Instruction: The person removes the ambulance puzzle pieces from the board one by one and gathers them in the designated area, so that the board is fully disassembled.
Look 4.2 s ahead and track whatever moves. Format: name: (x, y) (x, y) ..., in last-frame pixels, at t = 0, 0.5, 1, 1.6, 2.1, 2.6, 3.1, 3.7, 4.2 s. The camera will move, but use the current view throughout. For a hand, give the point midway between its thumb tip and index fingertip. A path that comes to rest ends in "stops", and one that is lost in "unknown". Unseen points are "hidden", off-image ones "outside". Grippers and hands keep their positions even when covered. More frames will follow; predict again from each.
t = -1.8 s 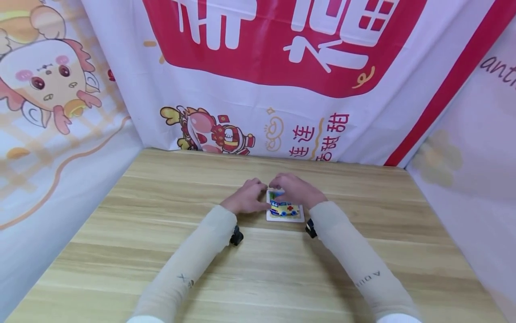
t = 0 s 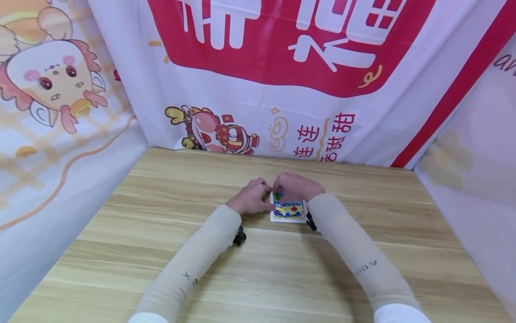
green corner puzzle piece: (277, 196) (277, 196) (277, 196) (277, 196) (277, 197) (277, 196) (277, 196) (277, 195) (288, 190)
right hand: (272, 199) (273, 199) (273, 199) (274, 197) (275, 196) (275, 197) (275, 196) (274, 194) (285, 185)

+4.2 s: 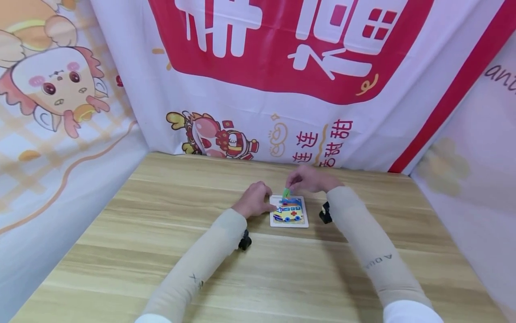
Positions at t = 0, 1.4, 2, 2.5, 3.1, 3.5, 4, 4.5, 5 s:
green corner puzzle piece: (287, 195) (325, 209) stops
right hand: (285, 189) (320, 202) (296, 198) (285, 204) (284, 205) (284, 206) (284, 206) (286, 202) (289, 201)

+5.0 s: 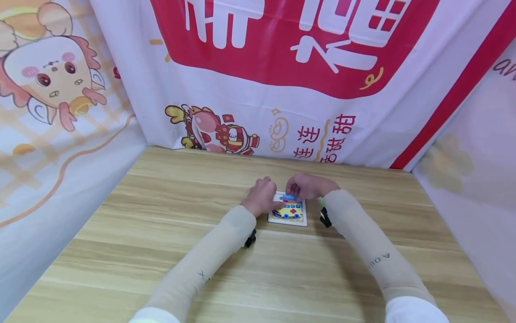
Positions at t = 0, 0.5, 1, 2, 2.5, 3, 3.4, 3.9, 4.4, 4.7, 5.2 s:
blue and red edge puzzle piece: (289, 198) (288, 198) (288, 198) (287, 197) (290, 193) (324, 189) (346, 197) (347, 205) (343, 204) stops
right hand: (290, 198) (290, 198) (291, 197) (286, 195) (289, 190) (322, 186) (343, 194) (345, 202) (340, 201) stops

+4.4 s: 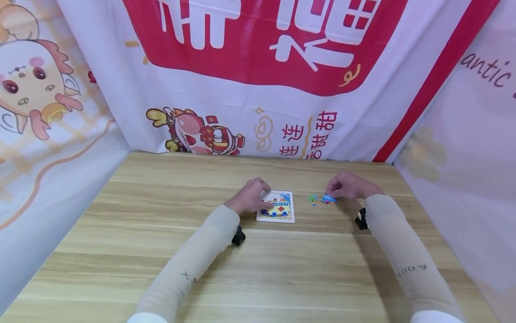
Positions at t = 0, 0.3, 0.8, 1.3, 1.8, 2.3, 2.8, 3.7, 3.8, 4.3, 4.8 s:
right hand: (325, 196) (324, 197) (324, 197) (313, 192) (285, 193) (279, 199) (279, 200) (281, 198) (283, 198) (284, 199) (284, 193)

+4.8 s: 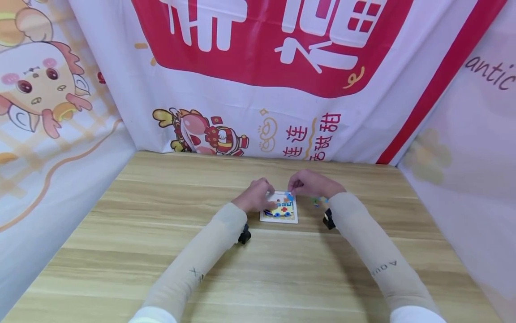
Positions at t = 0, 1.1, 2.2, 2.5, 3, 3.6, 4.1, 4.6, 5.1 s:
blue and white corner puzzle piece: (289, 196) (349, 195) (346, 203) stops
right hand: (287, 193) (346, 191) (342, 199) (343, 199) (333, 190) (276, 200) (268, 205) stops

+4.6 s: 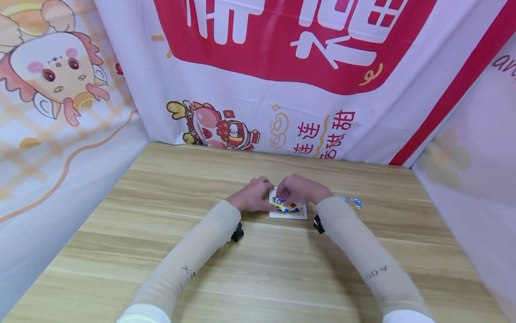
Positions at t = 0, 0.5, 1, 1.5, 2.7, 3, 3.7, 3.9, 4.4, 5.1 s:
ambulance windshield puzzle piece: (277, 201) (278, 200) (278, 200) (280, 199) (338, 216) (331, 217) (328, 214) stops
right hand: (277, 201) (276, 200) (277, 200) (276, 196) (337, 210) (329, 210) (324, 209) (324, 209) (323, 209) (291, 198)

